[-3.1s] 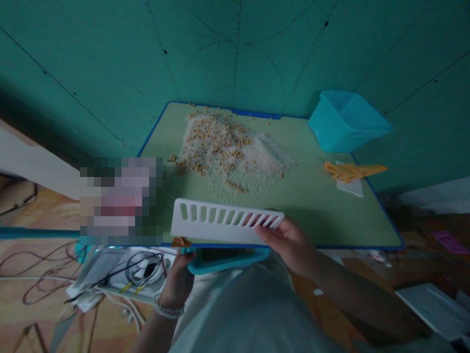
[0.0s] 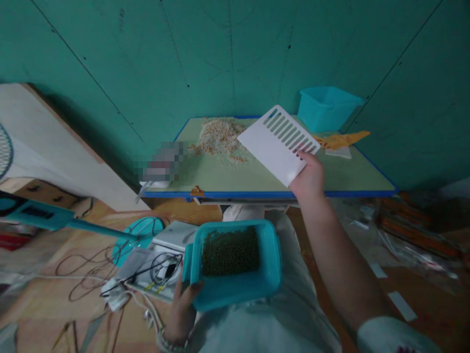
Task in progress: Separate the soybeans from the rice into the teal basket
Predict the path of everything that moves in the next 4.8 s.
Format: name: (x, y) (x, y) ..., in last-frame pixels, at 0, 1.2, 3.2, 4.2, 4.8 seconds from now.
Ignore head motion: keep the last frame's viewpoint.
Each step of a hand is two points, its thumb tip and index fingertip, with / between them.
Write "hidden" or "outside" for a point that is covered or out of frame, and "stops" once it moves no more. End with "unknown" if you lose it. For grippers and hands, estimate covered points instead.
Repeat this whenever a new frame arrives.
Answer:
teal basket with green beans: hidden (186, 252) (232, 218) (232, 220) (237, 217)

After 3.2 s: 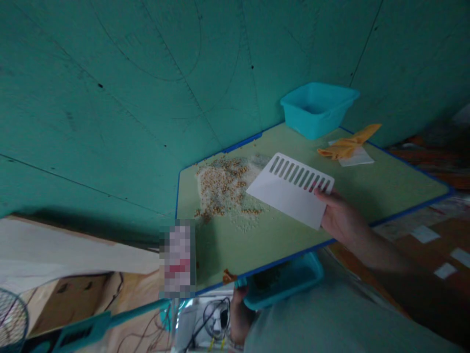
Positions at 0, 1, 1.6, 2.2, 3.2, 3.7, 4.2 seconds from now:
white slotted plastic scraper: (291, 188) (290, 187) (296, 181) (286, 186) (263, 179) (267, 183) (266, 187)
teal basket with green beans: (281, 280) (281, 284) (287, 281) (293, 279) (285, 284) hidden hidden
right hand: (312, 189)/(314, 184) (311, 189)/(313, 184) (317, 189)/(317, 184) (313, 193)/(312, 188) (275, 166)/(280, 164) (278, 170)/(283, 168) (277, 174)/(281, 173)

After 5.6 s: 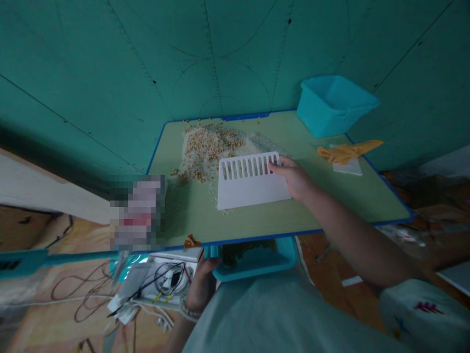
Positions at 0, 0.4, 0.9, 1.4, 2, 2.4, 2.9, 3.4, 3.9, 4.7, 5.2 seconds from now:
white slotted plastic scraper: (253, 180) (253, 175) (250, 181) (242, 193) (263, 191) (271, 199) (262, 181) (260, 192) (271, 186) (280, 163) (294, 162)
small cluster of soybeans: hidden (235, 205) (236, 213) (243, 236) hidden hidden hidden hidden hidden hidden hidden
right hand: (266, 165)/(269, 167) (269, 163)/(272, 163) (264, 167)/(267, 167) (257, 176)/(257, 174) (273, 169)/(274, 167) (278, 174)/(276, 169) (275, 165)/(277, 165) (272, 171)/(274, 170) (282, 166)/(282, 163) (299, 149)/(304, 147) (312, 153)/(317, 151)

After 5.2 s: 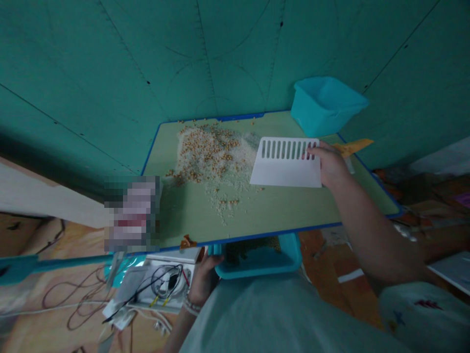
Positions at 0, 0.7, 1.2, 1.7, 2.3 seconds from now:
white slotted plastic scraper: (288, 162) (283, 167) (302, 167) (306, 208) (269, 217)
teal basket with green beans: (256, 256) (255, 256) (268, 255) (264, 255) (255, 259)
left hand: (222, 256)/(223, 240) (221, 257)/(223, 242) (234, 254)/(236, 239) (232, 252)/(233, 236) (224, 258)/(227, 238)
right hand: (305, 152)/(310, 151) (301, 157)/(303, 155) (323, 157)/(327, 153) (331, 196)/(334, 193) (294, 200)/(296, 198)

